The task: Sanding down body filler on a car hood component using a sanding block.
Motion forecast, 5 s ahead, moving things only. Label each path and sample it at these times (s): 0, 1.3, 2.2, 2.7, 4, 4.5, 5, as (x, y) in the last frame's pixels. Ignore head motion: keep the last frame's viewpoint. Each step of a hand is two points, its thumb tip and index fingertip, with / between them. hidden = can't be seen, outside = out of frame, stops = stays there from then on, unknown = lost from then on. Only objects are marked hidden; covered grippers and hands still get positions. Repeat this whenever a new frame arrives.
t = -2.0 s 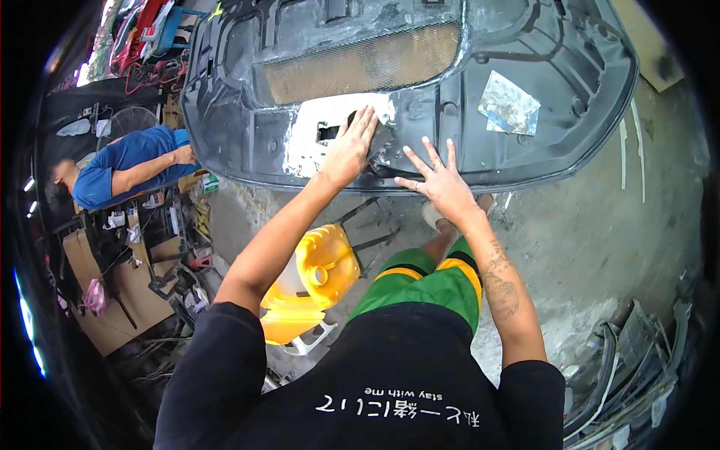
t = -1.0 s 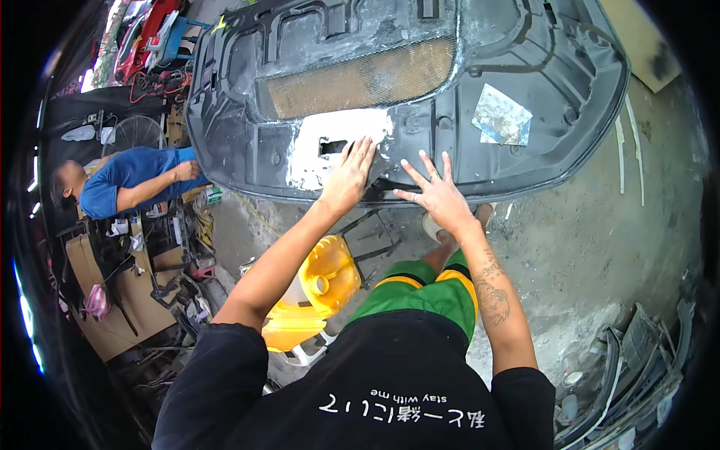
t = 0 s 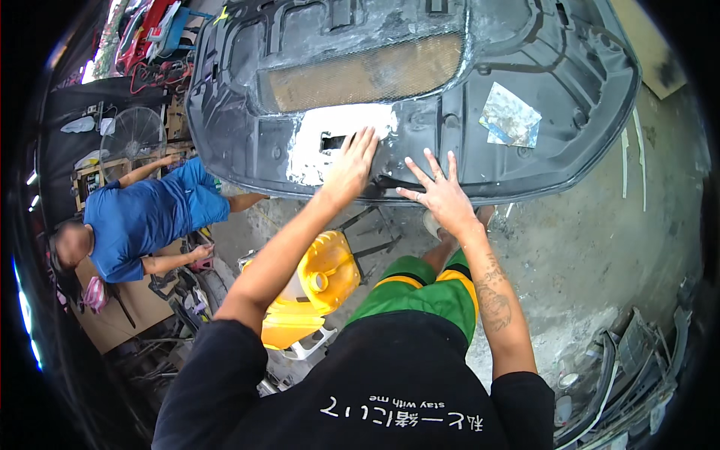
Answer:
sanding block with dark sandpaper: (364, 155) (370, 150) (377, 169) (380, 130) (352, 243) (356, 193) (367, 130)
left hand: (366, 158)/(375, 126) (374, 156)/(378, 127) (373, 174)/(380, 144) (379, 136)/(384, 108) (348, 240)/(357, 235) (366, 189)/(353, 172) (377, 133)/(347, 110)
right hand: (429, 195)/(397, 187) (427, 196)/(397, 189) (438, 198)/(406, 187) (430, 196)/(399, 186) (361, 83)/(366, 64) (364, 96)/(362, 89) (384, 100)/(384, 106)

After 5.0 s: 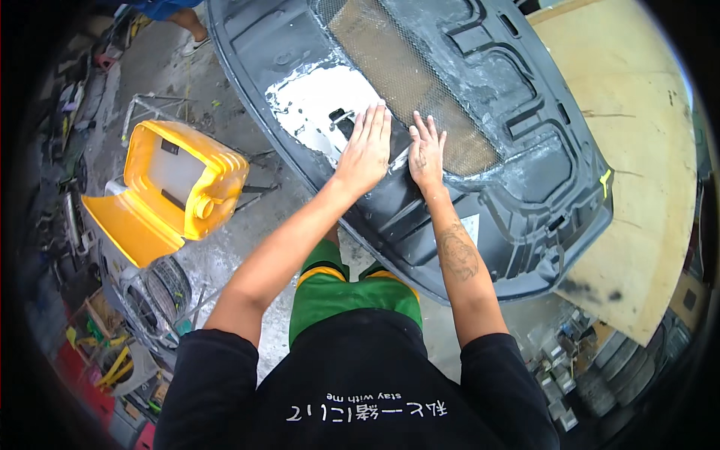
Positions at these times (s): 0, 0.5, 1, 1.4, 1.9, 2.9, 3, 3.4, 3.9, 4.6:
sanding block with dark sandpaper: (377, 137) (383, 135) (387, 156) (365, 192) (337, 198) (353, 147) (362, 174) (355, 153) (359, 152) (368, 159)
left hand: (379, 146)/(386, 108) (391, 150)/(379, 111) (393, 167)/(377, 133) (383, 196)/(365, 166) (347, 200)/(329, 177) (362, 156)/(349, 126) (368, 178)/(359, 149) (362, 173)/(353, 134) (363, 167)/(353, 130) (370, 168)/(360, 133)
right hand: (411, 129)/(401, 125) (409, 133)/(396, 126) (413, 135)/(401, 128) (415, 133)/(401, 125) (382, 136)/(387, 104) (349, 109)/(343, 104) (350, 113)/(345, 108) (350, 111)/(343, 105) (350, 106)/(344, 101) (354, 105)/(349, 99)

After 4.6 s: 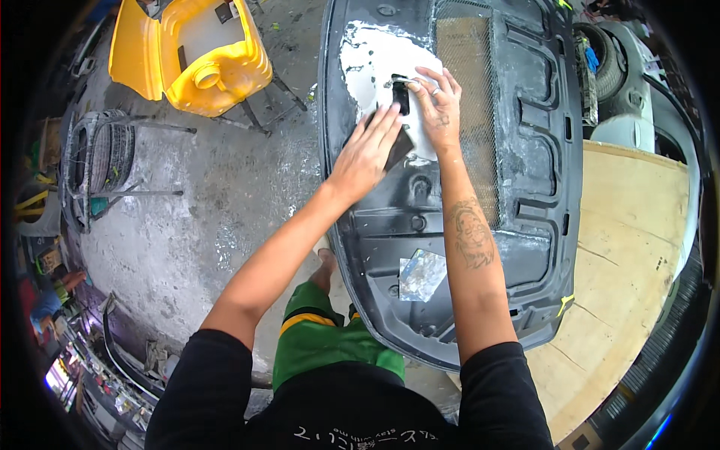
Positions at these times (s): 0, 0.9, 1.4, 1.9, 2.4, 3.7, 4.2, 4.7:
sanding block with dark sandpaper: (389, 139) (380, 116) (383, 137) (387, 138) (380, 124) (379, 141) (373, 148) (375, 153)
left hand: (382, 151)/(402, 108) (390, 121)/(382, 92) (388, 141)/(379, 105) (389, 151)/(384, 111) (386, 138)/(378, 100) (382, 155)/(379, 114) (379, 153)/(375, 117) (381, 157)/(371, 123)

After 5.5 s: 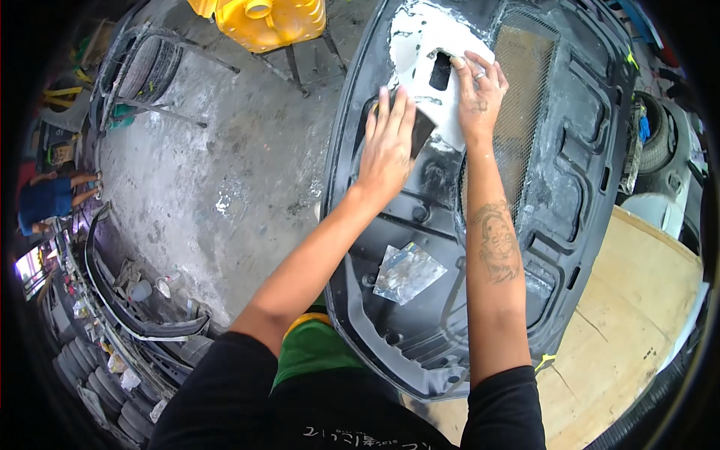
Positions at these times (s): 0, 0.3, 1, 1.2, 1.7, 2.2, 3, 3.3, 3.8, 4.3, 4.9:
sanding block with dark sandpaper: (407, 126) (401, 100) (413, 101) (413, 103) (411, 127) (419, 116) (421, 93) (420, 115) (421, 107) (424, 119) (425, 98)
left hand: (404, 141)/(409, 95) (409, 106)/(404, 76) (414, 115)/(418, 71) (418, 117)/(421, 73) (420, 131)/(408, 95) (435, 121)/(413, 89) (438, 102)/(418, 65) (436, 121)/(415, 83) (423, 127)/(430, 81) (410, 137)/(436, 89) (416, 118)/(435, 69)
right hand: (453, 62)/(458, 58) (451, 62)/(455, 57) (449, 63)/(451, 57) (454, 64)/(456, 58) (455, 64)/(457, 60) (455, 69)/(457, 64) (463, 76)/(464, 74) (465, 77)/(465, 74) (464, 75)/(464, 72) (456, 68)/(456, 63) (454, 64)/(455, 58)

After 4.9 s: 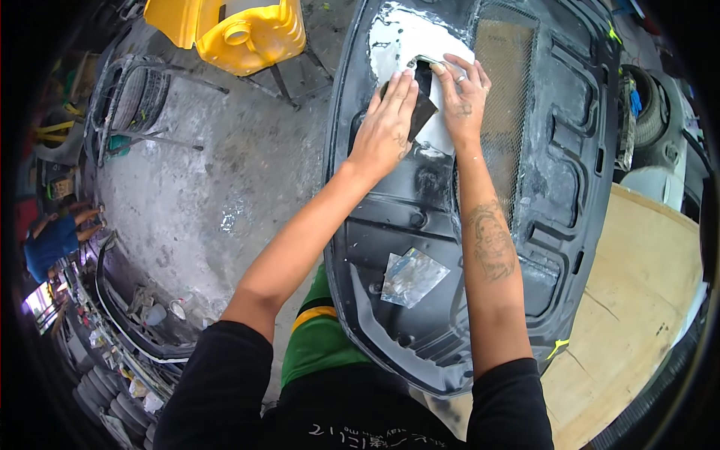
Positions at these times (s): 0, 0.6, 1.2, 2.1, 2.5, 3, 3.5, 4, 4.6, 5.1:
sanding block with dark sandpaper: (409, 108) (410, 122) (386, 103) (388, 144) (370, 88) (403, 103) (401, 111) (404, 113) (399, 110) (398, 112)
left hand: (403, 128)/(416, 78) (389, 140)/(418, 104) (386, 121)/(412, 87) (397, 148)/(401, 101) (386, 85)/(383, 71) (420, 103)/(399, 77) (417, 114)/(399, 82) (423, 115)/(394, 84) (418, 104)/(389, 83) (421, 110)/(390, 93)
right hand: (435, 70)/(435, 63) (434, 72)/(434, 65) (433, 73)/(435, 66) (439, 74)/(438, 68) (438, 75)/(437, 69) (447, 80)/(446, 76) (449, 85)/(447, 82) (448, 87)/(446, 85) (445, 81)/(444, 77) (445, 80)/(443, 76)

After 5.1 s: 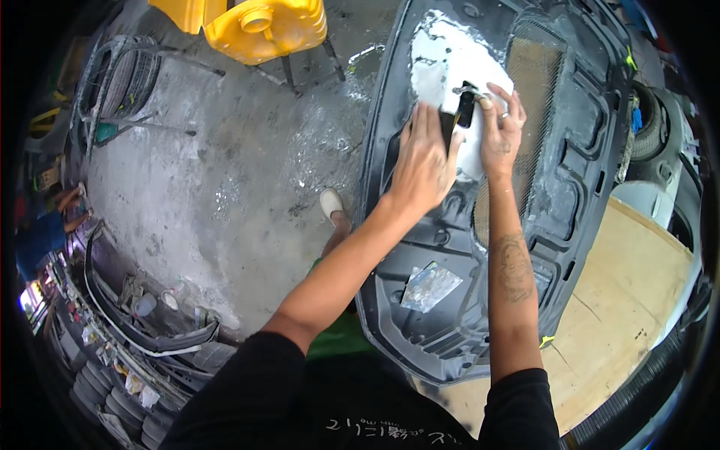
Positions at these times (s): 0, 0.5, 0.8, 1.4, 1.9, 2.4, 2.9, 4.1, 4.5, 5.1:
sanding block with dark sandpaper: (434, 130) (384, 112) (440, 120) (444, 98) (447, 96) (329, 42) (346, 53) (349, 157) (388, 56) outside
left hand: (460, 134)/(426, 108) (397, 99)/(390, 88) (463, 121)/(429, 93) (467, 104)/(434, 75) (470, 97)/(437, 69) (327, 21)/(353, 45) (333, 31)/(363, 40) (369, 127)/(360, 151) (398, 53)/(394, 74) outside/(423, 4)
right hand: (481, 101)/(478, 94) (483, 101)/(480, 94) (480, 100)/(477, 94) (483, 100)/(478, 94) (480, 100)/(477, 94) (480, 99)/(477, 93) (480, 99)/(500, 87) (373, 137)/(384, 126) (446, 146)/(476, 169) (345, 63)/(398, 79)

